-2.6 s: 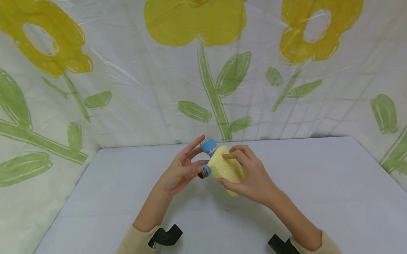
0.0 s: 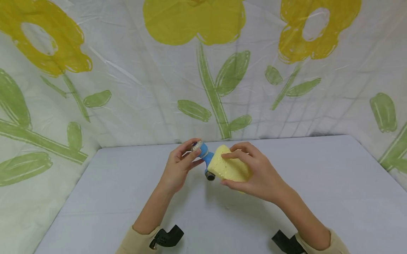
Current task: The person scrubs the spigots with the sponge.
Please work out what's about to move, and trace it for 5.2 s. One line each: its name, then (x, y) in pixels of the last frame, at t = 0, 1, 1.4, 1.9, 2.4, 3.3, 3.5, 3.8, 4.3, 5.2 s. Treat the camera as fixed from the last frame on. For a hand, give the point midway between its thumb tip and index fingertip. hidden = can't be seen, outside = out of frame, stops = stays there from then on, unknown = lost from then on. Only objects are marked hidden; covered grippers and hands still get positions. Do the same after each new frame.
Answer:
blue spigot: (207, 157) (208, 160) (207, 159) (206, 157) (211, 161) (215, 163) (215, 163) (215, 164) (215, 164) (207, 155)
yellow sponge: (228, 167) (233, 161) (233, 162) (231, 160) (240, 157) (246, 153) (246, 154) (247, 152) (247, 149) (226, 165)
left hand: (198, 146) (198, 148) (196, 147) (198, 149) (201, 152) (204, 155) (204, 155) (204, 155) (205, 153) (201, 149)
right hand: (221, 171) (225, 162) (224, 163) (223, 163) (233, 154) (238, 150) (238, 150) (239, 150) (238, 151) (219, 170)

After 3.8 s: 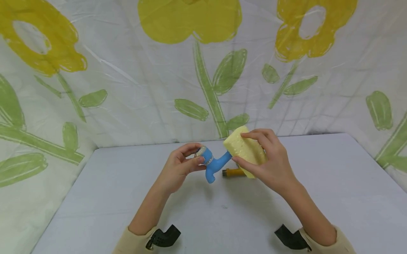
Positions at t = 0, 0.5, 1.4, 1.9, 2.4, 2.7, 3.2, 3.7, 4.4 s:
blue spigot: (213, 164) (213, 163) (205, 155) (206, 155) (206, 155) (206, 154) (207, 151) (209, 148) (207, 152)
yellow sponge: (244, 151) (244, 148) (223, 164) (226, 161) (225, 162) (224, 163) (222, 164) (227, 160) (227, 162)
right hand: (237, 149) (236, 150) (217, 169) stops

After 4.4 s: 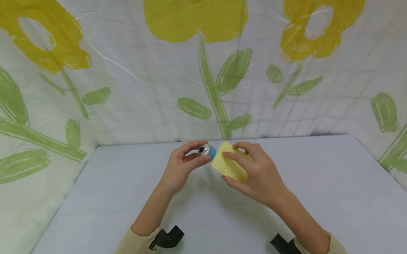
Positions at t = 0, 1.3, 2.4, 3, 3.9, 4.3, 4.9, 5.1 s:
blue spigot: (210, 152) (214, 162) (213, 161) (216, 158) (217, 153) (219, 155) (217, 151) (213, 148)
yellow sponge: (231, 162) (238, 161) (235, 160) (244, 162) (242, 155) (244, 153) (239, 160) (236, 164)
left hand: (206, 152) (210, 156) (205, 153) (204, 151) (206, 151) (208, 153) (202, 147) (196, 145)
right hand: (222, 167) (229, 166) (229, 168) (237, 149) (240, 142) (243, 140) (235, 148) (230, 154)

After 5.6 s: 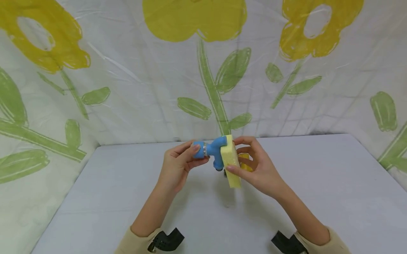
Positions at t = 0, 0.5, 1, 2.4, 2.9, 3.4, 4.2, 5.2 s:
blue spigot: (214, 150) (214, 149) (215, 149) (212, 146) (212, 146) (214, 147) (213, 146) (215, 164)
yellow sponge: (231, 161) (232, 159) (233, 159) (231, 167) (234, 168) (233, 164) (234, 165) (233, 170)
left hand: (198, 145) (201, 146) (200, 146) (194, 144) (195, 143) (197, 144) (197, 143) (203, 153)
right hand: (229, 156) (230, 155) (231, 155) (229, 168) (229, 161) (230, 152) (232, 150) (223, 157)

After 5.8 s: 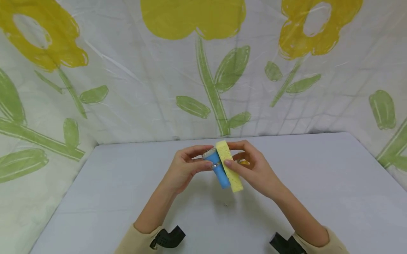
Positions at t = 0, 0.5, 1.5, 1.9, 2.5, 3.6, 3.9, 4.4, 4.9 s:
blue spigot: (218, 169) (220, 170) (223, 173) (224, 171) (226, 171) (225, 165) (226, 168) (225, 170) (225, 171)
yellow sponge: (229, 166) (230, 161) (234, 157) (237, 154) (241, 150) (245, 146) (244, 146) (245, 145) (244, 149)
left hand: (211, 155) (213, 159) (217, 161) (217, 159) (222, 162) (217, 161) (218, 161) (218, 167) (218, 168)
right hand: (222, 155) (227, 151) (232, 147) (236, 144) (240, 139) (248, 134) (247, 134) (247, 133) (243, 137)

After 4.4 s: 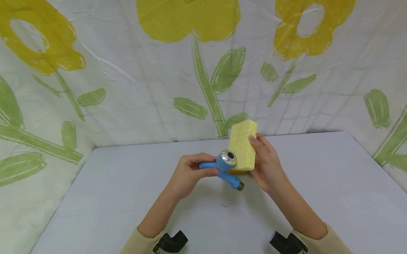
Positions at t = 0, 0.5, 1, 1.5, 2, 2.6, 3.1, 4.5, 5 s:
blue spigot: (223, 170) (222, 171) (221, 171) (220, 170) (216, 172) (213, 179) (214, 177) (211, 164) (214, 169)
yellow sponge: (242, 145) (241, 149) (241, 152) (241, 154) (243, 164) (248, 174) (247, 174) (238, 159) (241, 158)
left hand: (215, 167) (216, 168) (217, 167) (215, 167) (210, 167) (211, 172) (212, 173) (202, 156) (207, 161)
right hand: (244, 133) (240, 137) (240, 134) (239, 136) (235, 146) (232, 164) (232, 167) (234, 159) (234, 150)

